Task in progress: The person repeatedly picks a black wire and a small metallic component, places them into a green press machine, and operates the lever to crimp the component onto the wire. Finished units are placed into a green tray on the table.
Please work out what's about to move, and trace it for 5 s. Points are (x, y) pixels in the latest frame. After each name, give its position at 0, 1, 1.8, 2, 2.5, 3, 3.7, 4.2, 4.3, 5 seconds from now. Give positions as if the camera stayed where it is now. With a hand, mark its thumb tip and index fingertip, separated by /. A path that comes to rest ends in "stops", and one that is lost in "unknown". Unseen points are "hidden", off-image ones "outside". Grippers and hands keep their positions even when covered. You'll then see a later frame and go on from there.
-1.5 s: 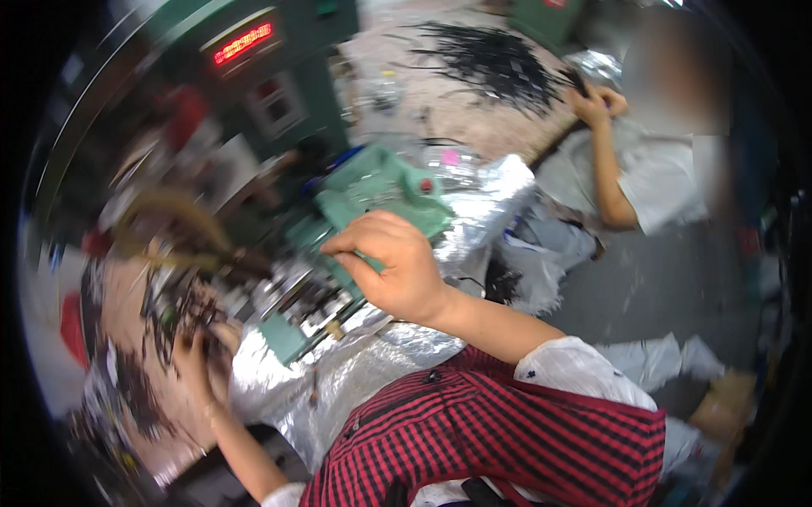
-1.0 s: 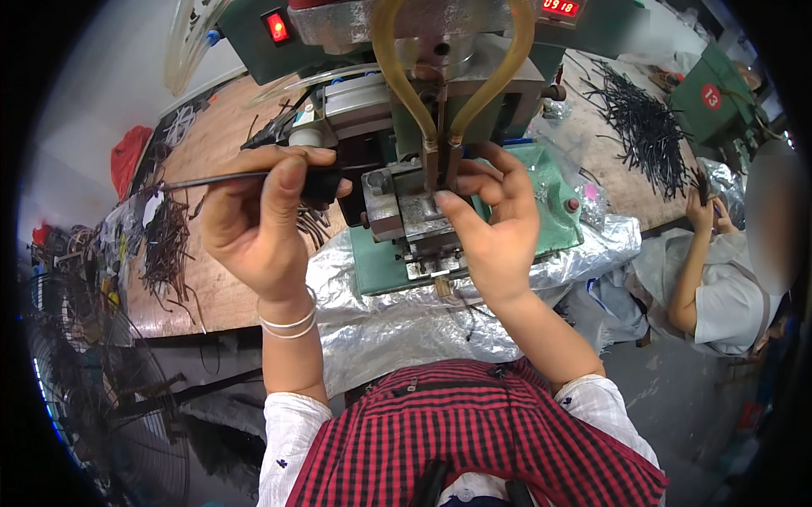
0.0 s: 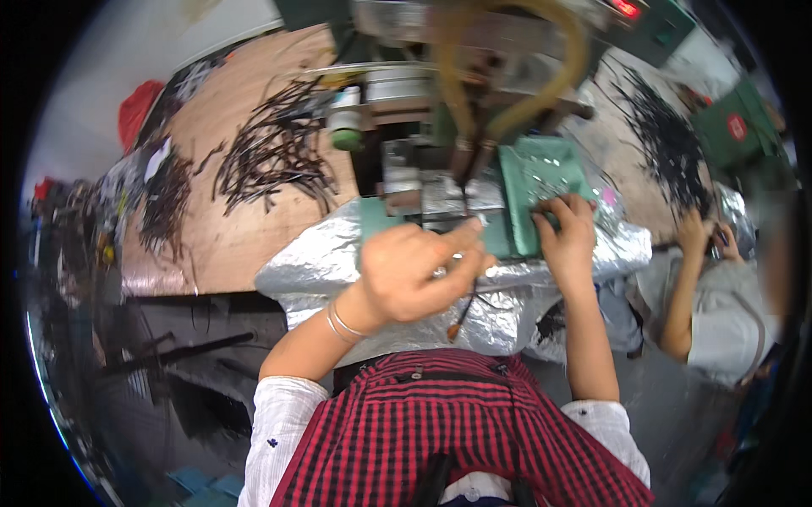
brown eyeglass temple arm: (475, 276) (462, 262) hidden hidden hidden hidden hidden hidden hidden hidden
brown eyeglass temple arm: hidden hidden (466, 243) (480, 256) (472, 269) (473, 264) (473, 264) hidden hidden hidden
brown eyeglass temple arm: hidden hidden hidden hidden hidden hidden (304, 185) (474, 252) (475, 254) (480, 260)
left hand: (475, 262)/(478, 251) (281, 168)/(279, 159) (461, 264)/(465, 253) (481, 262)/(478, 258) (462, 279)/(475, 260) (283, 177)/(288, 167) (309, 170)/(311, 171) (477, 259)/(476, 252) (482, 249)/(478, 246) (484, 252)/(487, 245)
right hand: (540, 219)/(544, 211) (559, 216)/(560, 206) (484, 200)/(506, 137) (575, 178)/(589, 150) (552, 213)/(555, 208) (548, 194)/(547, 184) (478, 177)/(502, 140) (500, 193)/(516, 133) (557, 175)/(572, 133) (548, 213)/(553, 206)

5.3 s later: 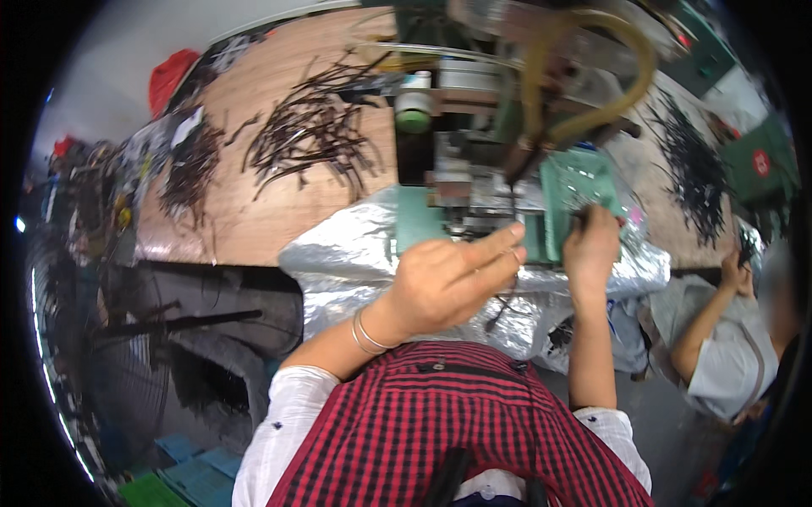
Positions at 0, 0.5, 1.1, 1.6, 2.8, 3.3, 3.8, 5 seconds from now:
brown eyeglass temple arm: hidden hidden (342, 148) (500, 253) (503, 257) (503, 257) (503, 257) hidden
brown eyeglass temple arm: hidden hidden hidden hidden hidden (322, 148) (344, 102) (519, 258)
left hand: (498, 270)/(516, 256) (284, 163)/(301, 154) (353, 144)/(356, 138) (507, 274)/(512, 259) (277, 180)/(272, 177) (324, 148)/(326, 146) (401, 113)/(389, 89) (437, 283)/(449, 269)
right hand: (579, 220)/(583, 215) (589, 214)/(588, 204) (524, 181)/(548, 152) (529, 214)/(556, 145) (587, 208)/(586, 200) (559, 186)/(563, 172) (517, 179)/(548, 140) (591, 221)/(594, 217)

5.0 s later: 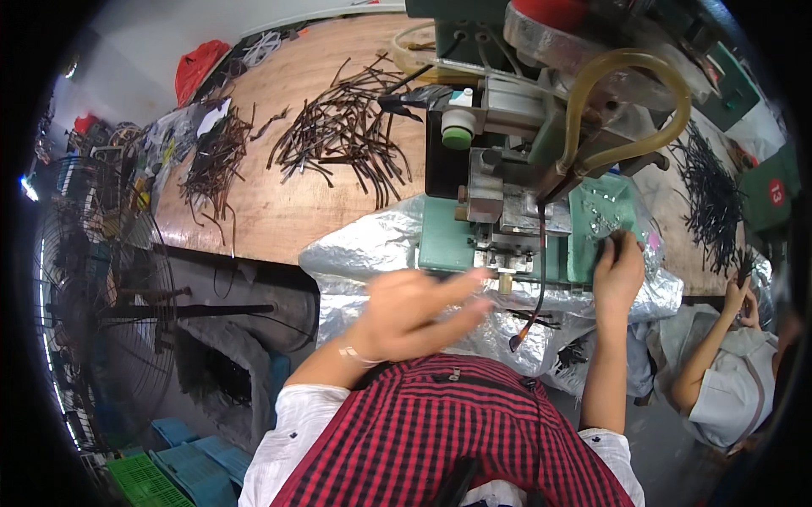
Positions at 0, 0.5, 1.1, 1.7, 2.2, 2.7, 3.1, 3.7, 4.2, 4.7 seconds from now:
brown eyeglass temple arm: hidden hidden (370, 161) (409, 102) (464, 228) (533, 271) (538, 274) (536, 278) (536, 278) hidden
brown eyeglass temple arm: hidden hidden hidden hidden hidden hidden hidden hidden (355, 142) (362, 167)
left hand: (457, 299)/(471, 286) (339, 167)/(344, 158) (368, 155)/(373, 156) (434, 109)/(446, 94) (485, 222)/(494, 214) (528, 275)/(531, 271) (498, 295)/(514, 286) (311, 171)/(320, 162) (367, 145)/(363, 137) (365, 159)/(356, 157)
right hand: (609, 242)/(612, 238) (615, 249)/(616, 238) (550, 201)/(564, 181) (539, 197)/(561, 168) (556, 230)/(572, 170) (619, 242)/(621, 230) (604, 246)/(607, 238) (623, 255)/(628, 247) (558, 200)/(573, 181) (560, 235)/(583, 184)

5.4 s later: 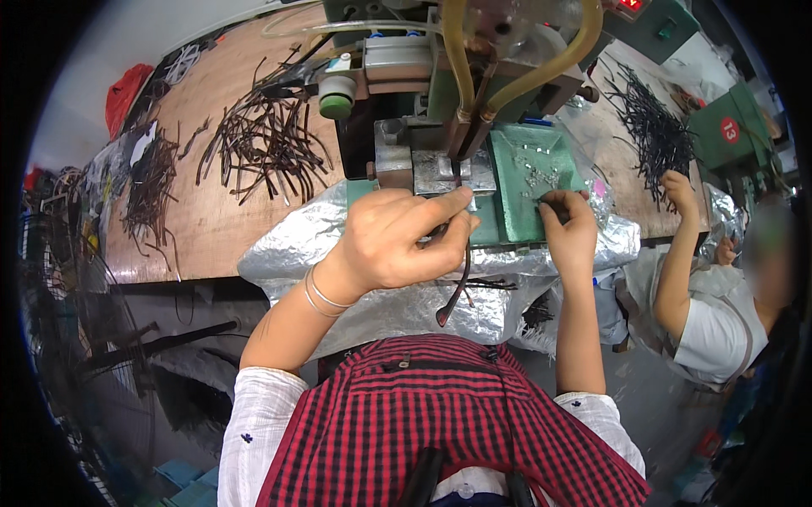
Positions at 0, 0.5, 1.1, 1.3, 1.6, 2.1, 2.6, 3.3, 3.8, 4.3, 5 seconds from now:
brown eyeglass temple arm: hidden hidden hidden (280, 151) (269, 161) (458, 245) (463, 241) (455, 251) (455, 251) hidden hidden
brown eyeglass temple arm: hidden hidden hidden hidden hidden hidden hidden hidden (280, 171) (253, 109) (463, 242)
left hand: (462, 224)/(457, 223) (289, 227)/(282, 213) (265, 138)/(254, 124) (272, 141)/(278, 135) (268, 156)/(283, 153) (467, 237)/(469, 227) (463, 250)/(468, 232) (249, 164)/(243, 162) (279, 167)/(278, 163) (324, 107)/(308, 91) (469, 242)/(460, 230)
right hand: (546, 206)/(551, 197) (550, 191)/(552, 185) (552, 203)/(553, 192) (507, 164)/(509, 149) (457, 160)/(496, 114) (543, 170)/(561, 127) (546, 205)/(552, 201) (531, 199)/(535, 194) (517, 187)/(528, 179) (449, 164)/(488, 127) (566, 184)/(563, 166)

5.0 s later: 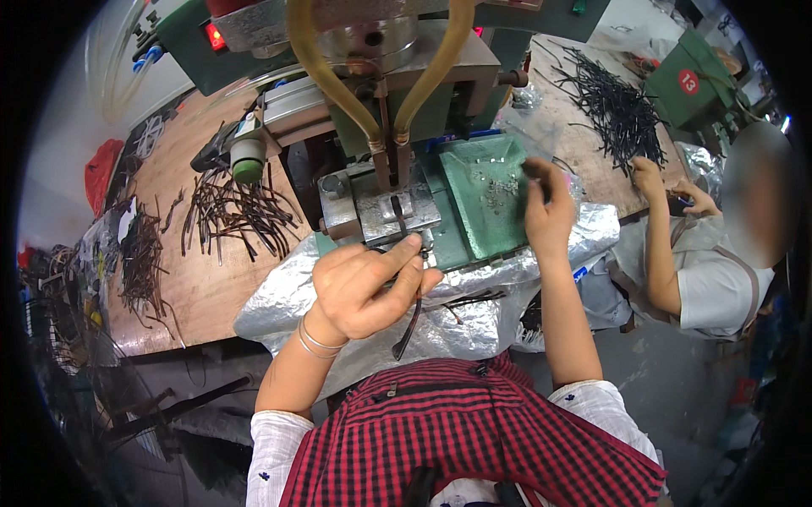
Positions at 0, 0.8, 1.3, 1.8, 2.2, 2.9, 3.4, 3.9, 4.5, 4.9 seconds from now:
brown eyeglass temple arm: hidden hidden (239, 231) (231, 235) (421, 270) (421, 278) (421, 277) (421, 277) (421, 277) hidden
brown eyeglass temple arm: hidden hidden hidden hidden hidden hidden hidden (249, 234) (212, 245) (413, 274)
left hand: (432, 271)/(417, 263) (216, 242)/(212, 239) (248, 224)/(248, 233) (248, 221)/(243, 218) (429, 270)/(419, 269) (426, 277)/(424, 267) (253, 226)/(242, 233) (269, 223)/(262, 225) (280, 209)/(270, 206) (425, 270)/(415, 268)
right hand: (527, 188)/(521, 171) (516, 192)/(511, 185) (522, 214)/(520, 203) (409, 195)/(426, 149) (478, 202)/(471, 173) (494, 213)/(499, 206) (494, 193)/(494, 182) (481, 196)/(478, 181) (410, 223)/(428, 155) (522, 193)/(520, 172)

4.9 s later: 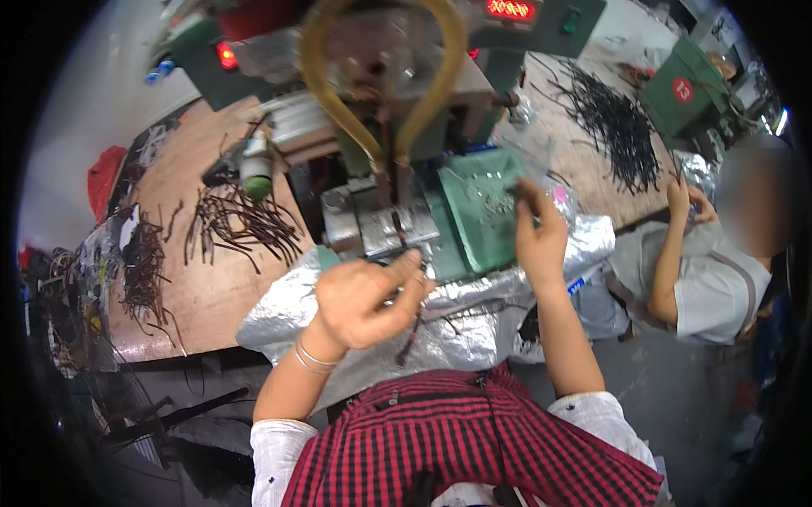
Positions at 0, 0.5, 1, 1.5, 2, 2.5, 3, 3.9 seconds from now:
brown eyeglass temple arm: hidden hidden hidden (251, 224) (295, 305) (418, 285) (439, 272) (447, 289)
left hand: (426, 282)/(416, 281) (414, 303)/(420, 289) (231, 255)/(232, 249) (256, 221)/(256, 222) (332, 267)/(314, 262) (428, 272)/(413, 274) (423, 287)/(425, 273) (223, 234)/(221, 239)
right hand: (520, 208)/(519, 187) (494, 220)/(495, 215) (496, 213)/(494, 203) (468, 213)/(468, 196) (406, 219)/(428, 162) (519, 208)/(516, 187) (506, 227)/(505, 219) (507, 241)/(504, 231)

